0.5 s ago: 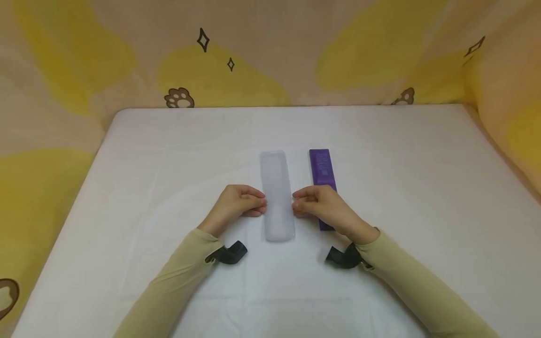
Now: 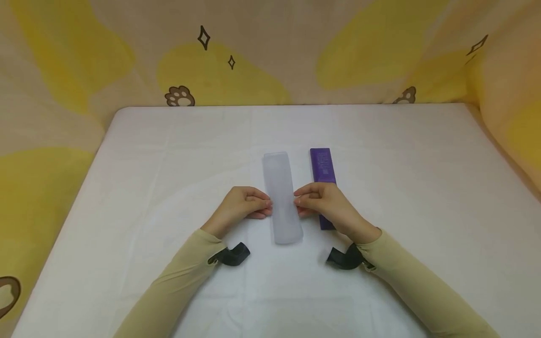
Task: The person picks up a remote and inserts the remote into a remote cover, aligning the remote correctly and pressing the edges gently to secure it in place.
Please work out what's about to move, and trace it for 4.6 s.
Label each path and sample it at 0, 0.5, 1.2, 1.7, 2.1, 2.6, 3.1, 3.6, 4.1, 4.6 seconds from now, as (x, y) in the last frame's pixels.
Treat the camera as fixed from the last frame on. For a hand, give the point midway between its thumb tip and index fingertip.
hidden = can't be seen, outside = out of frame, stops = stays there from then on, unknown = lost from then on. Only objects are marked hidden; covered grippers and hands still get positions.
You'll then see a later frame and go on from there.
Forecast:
left hand: (266, 203) (270, 204) (277, 204) (279, 202) (280, 202) (279, 204) (272, 201) (271, 199) (279, 195) (277, 192)
right hand: (293, 199) (294, 200) (295, 198) (287, 205) (284, 207) (282, 208) (292, 195) stops

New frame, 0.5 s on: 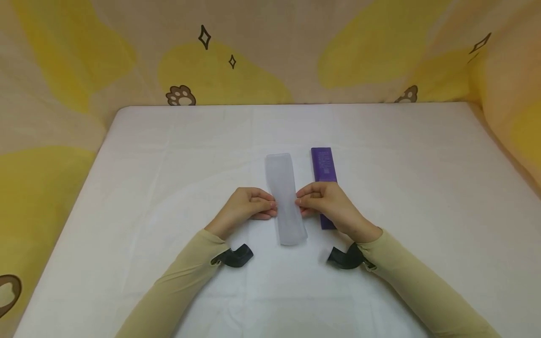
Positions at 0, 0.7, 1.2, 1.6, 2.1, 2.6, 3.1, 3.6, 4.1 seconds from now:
left hand: (271, 204) (277, 203) (280, 202) (280, 202) (279, 204) (273, 201) (272, 199) (280, 194) (278, 192)
right hand: (294, 200) (296, 198) (288, 205) (284, 207) (282, 208) (293, 195) stops

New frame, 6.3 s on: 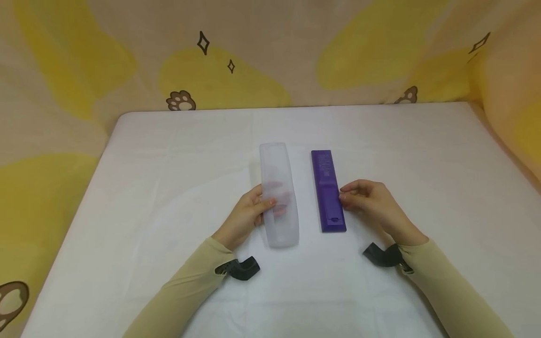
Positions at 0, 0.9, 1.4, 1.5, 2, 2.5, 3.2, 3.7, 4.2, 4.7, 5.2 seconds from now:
white and purple remote control: (328, 190) (330, 193) (328, 193) (329, 193) (328, 194) (324, 194) (326, 195) (324, 192) (324, 181) (325, 177) (332, 176)
right hand: (339, 196) (330, 201) (328, 201) (328, 201) (328, 203) (323, 203) (322, 205) (324, 201) (323, 195) (322, 190) (323, 187)

